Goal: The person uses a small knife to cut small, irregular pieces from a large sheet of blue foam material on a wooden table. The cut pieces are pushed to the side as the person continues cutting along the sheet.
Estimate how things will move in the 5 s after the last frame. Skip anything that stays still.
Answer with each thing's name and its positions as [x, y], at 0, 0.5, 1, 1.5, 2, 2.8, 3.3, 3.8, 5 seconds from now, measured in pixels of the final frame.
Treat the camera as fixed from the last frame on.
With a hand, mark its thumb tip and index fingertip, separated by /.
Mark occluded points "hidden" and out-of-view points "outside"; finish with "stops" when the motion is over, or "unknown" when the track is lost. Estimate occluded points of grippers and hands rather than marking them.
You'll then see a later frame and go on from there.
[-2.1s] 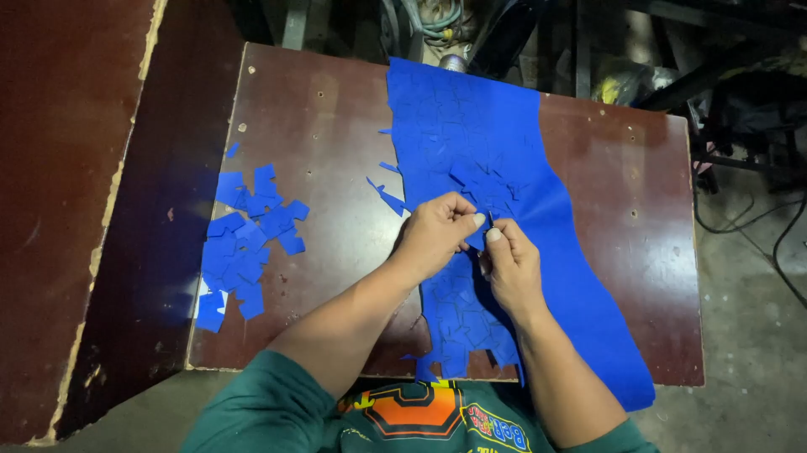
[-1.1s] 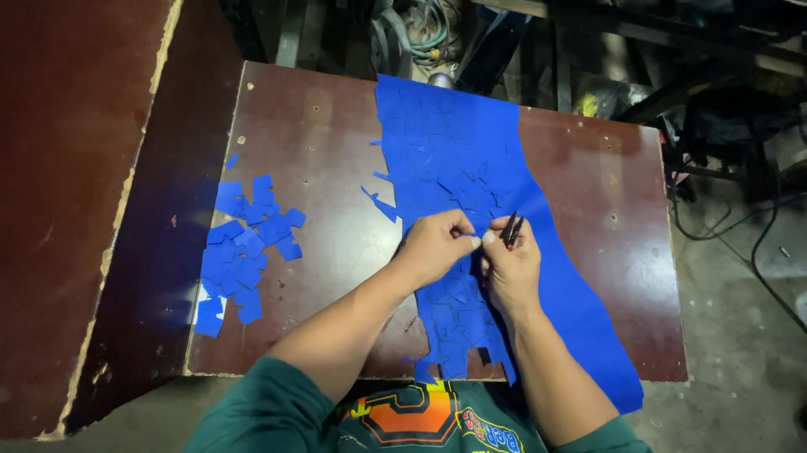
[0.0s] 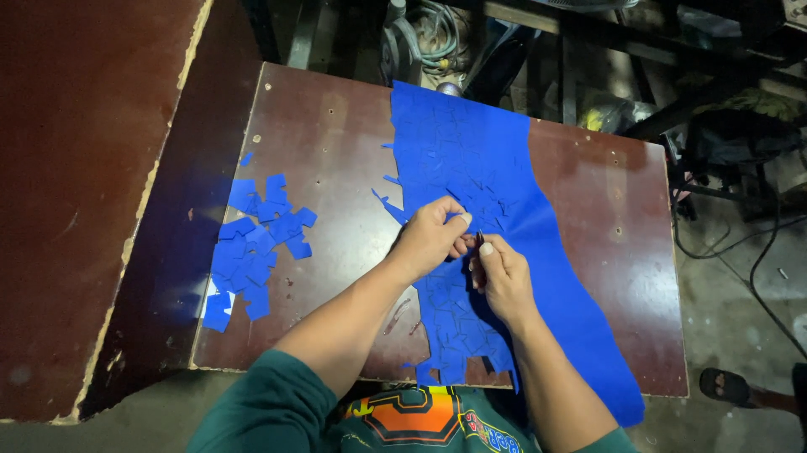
large blue foam sheet: [509, 219] [509, 219] [509, 219] [509, 219] [509, 219] [509, 219] [509, 219] [514, 210] [523, 205]
small red and black cutter: [480, 253] [480, 252] [480, 248] [481, 249] [482, 248] [508, 250] [500, 249] [510, 229] [521, 233]
small notched blue foam piece: [473, 223] [475, 226] [477, 229] [479, 232] [480, 233] [459, 209] [391, 211] [324, 212] [324, 212]
left hand: [468, 217]/[471, 223] [468, 222]/[472, 225] [470, 225]/[474, 228] [474, 228]/[476, 231] [476, 233]/[477, 238] [451, 196]/[464, 200] [332, 211]/[323, 208] [450, 283]/[451, 241] [430, 274]/[445, 248]
right hand: [484, 245]/[465, 246] [482, 242]/[465, 248] [484, 241]/[469, 249] [485, 239]/[471, 258] [487, 238]/[476, 260] [518, 228]/[498, 231] [509, 231]/[492, 216] [510, 229]/[495, 219] [522, 227]/[531, 230]

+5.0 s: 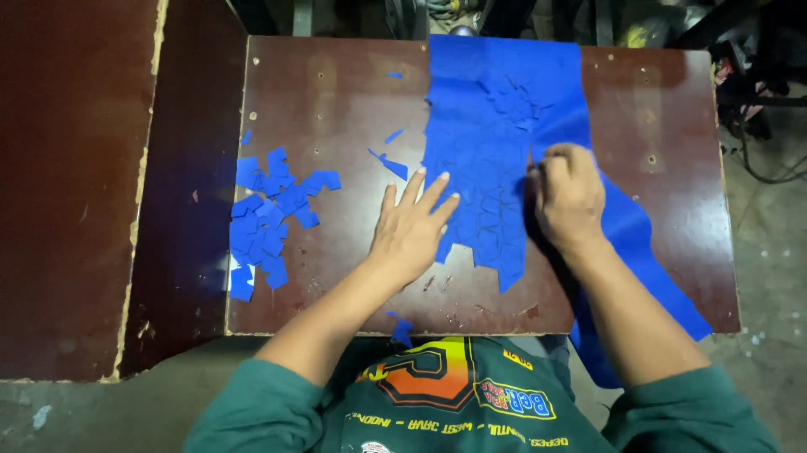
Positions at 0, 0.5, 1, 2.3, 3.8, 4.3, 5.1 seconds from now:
large blue foam sheet: [527, 141] [533, 142] [534, 145] [552, 138] stops
small red and black cutter: [535, 174] [507, 194] [513, 192] [522, 262] [522, 254] [521, 248] [520, 241]
left hand: [441, 228]/[455, 199] [446, 242]/[428, 222] [439, 223]/[428, 211] [500, 215]/[496, 215] [510, 222]/[504, 224] [509, 224]/[504, 226] [512, 227]/[507, 230]
right hand: [534, 167]/[546, 169] [510, 193]/[513, 185] [517, 192]/[516, 180] [525, 243]/[504, 243] [525, 244]/[507, 248] [525, 240]/[506, 244] [525, 234]/[507, 241]

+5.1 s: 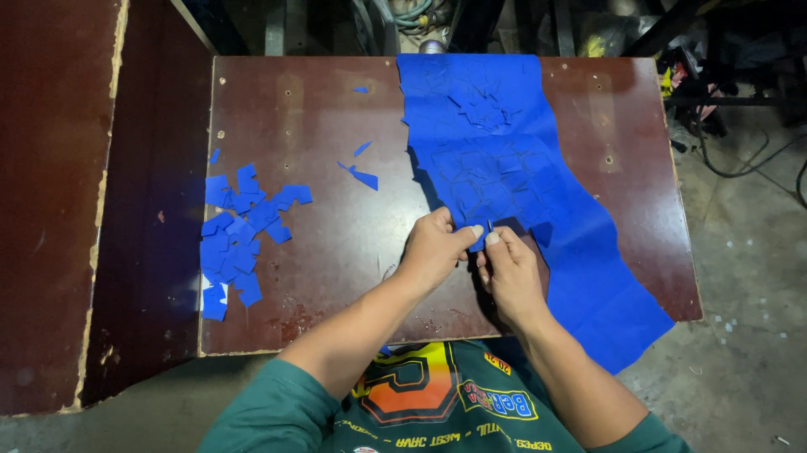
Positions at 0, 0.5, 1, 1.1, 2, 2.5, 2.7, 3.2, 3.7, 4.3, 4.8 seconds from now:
large blue foam sheet: [513, 147] [513, 150] [502, 151] [498, 149] [481, 151] [476, 151] [473, 153] stops
small red and black cutter: [488, 245] [486, 243] [489, 260] [470, 245] [435, 255] [427, 249] [426, 250] stops
left hand: [479, 233]/[475, 236] [479, 235]/[474, 239] [446, 237]/[445, 240] [432, 242]/[431, 243] [403, 223]/[407, 222] [403, 233]/[408, 231] [405, 243]/[409, 233] [401, 248]/[409, 240] [397, 249]/[407, 243] [397, 250]/[400, 235] [392, 251]/[400, 240]
right hand: [493, 239]/[476, 247] [490, 234]/[478, 245] [493, 252]/[475, 253] [474, 234]/[460, 233] [430, 243]/[421, 260] [423, 244]/[419, 262] [423, 242]/[417, 261] [421, 245]/[416, 263] [414, 243]/[420, 271] [417, 245]/[418, 266] [423, 245]/[418, 262]

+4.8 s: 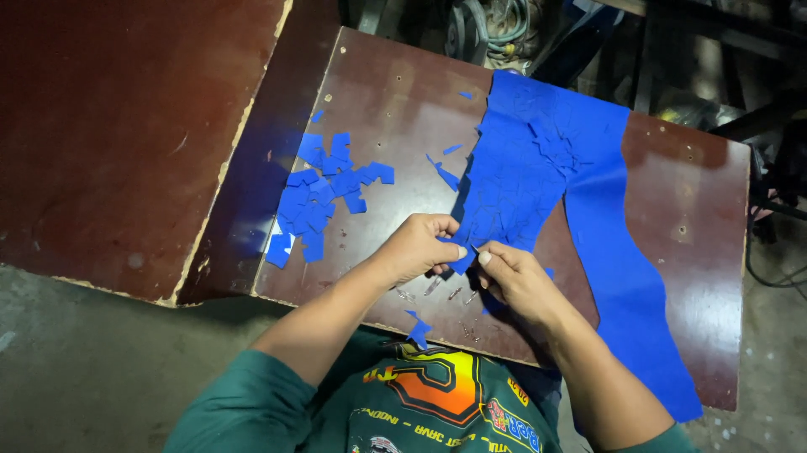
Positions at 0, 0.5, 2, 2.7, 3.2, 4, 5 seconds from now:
small red and black cutter: [479, 258] [479, 255] [479, 253] [474, 251] [470, 253] [465, 279] [534, 239]
small angular blue foam piece: [462, 259] [463, 259] [464, 262] [463, 266] [459, 271] [500, 208] [505, 247]
left hand: [456, 253]/[465, 245] [456, 252]/[466, 246] [458, 255]/[469, 247] [462, 257]/[471, 247] [456, 262]/[466, 252] [500, 204]/[505, 190] [502, 248]/[509, 233]
right hand: [483, 257]/[473, 271] [485, 255]/[475, 271] [485, 254]/[475, 272] [480, 253]/[476, 271] [476, 254]/[476, 274] [469, 279]/[471, 296] [508, 255]/[513, 235]

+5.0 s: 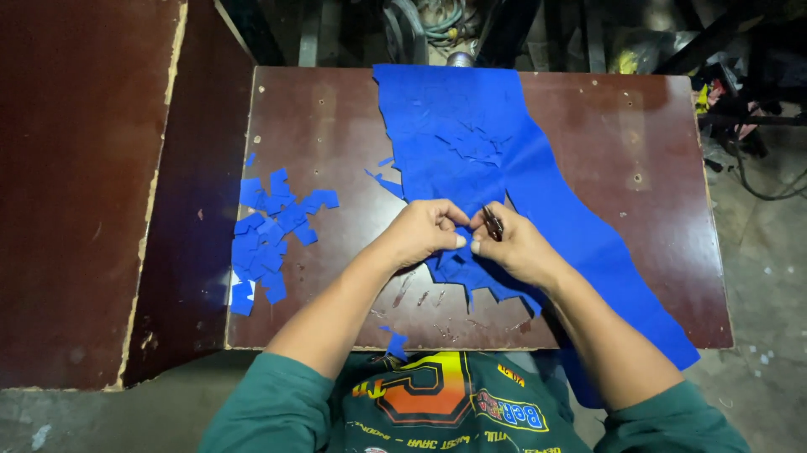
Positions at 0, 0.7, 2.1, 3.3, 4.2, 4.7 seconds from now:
small red and black cutter: [493, 224] [477, 244] [480, 240] [490, 224] [484, 237] [482, 238]
small angular blue foam piece: [465, 239] [458, 219] [463, 227] [469, 232] [466, 204] [466, 202]
left hand: [461, 241]/[466, 225] [453, 220]/[455, 214] [454, 228]/[459, 226] [460, 227]/[463, 217] [462, 206]/[456, 206] [459, 203]/[455, 206]
right hand: [472, 246]/[472, 225] [482, 234]/[464, 237] [487, 234]/[472, 244] [475, 235]/[473, 233] [489, 231]/[470, 230] [485, 229]/[469, 235]

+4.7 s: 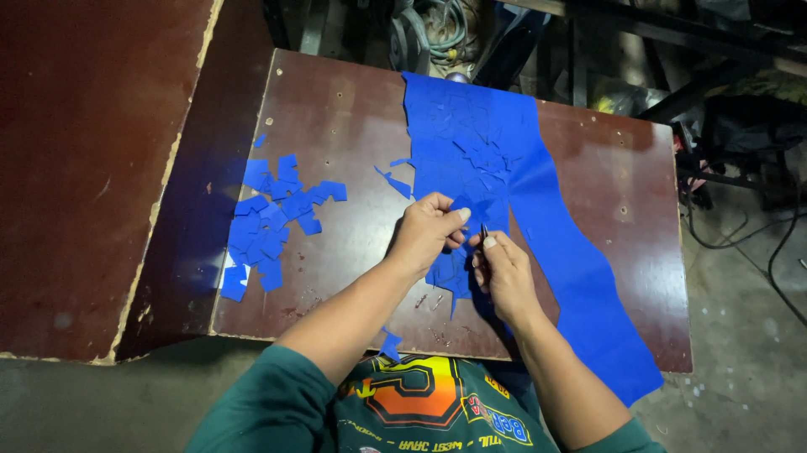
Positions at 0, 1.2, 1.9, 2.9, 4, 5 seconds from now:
small angular blue foam piece: [473, 211] [476, 221] [478, 227] [475, 219] stops
left hand: [467, 211]/[461, 214] [472, 226]/[468, 225] [475, 233]/[473, 229] [462, 217]/[460, 213] [465, 218]/[467, 211] [474, 225]/[471, 225]

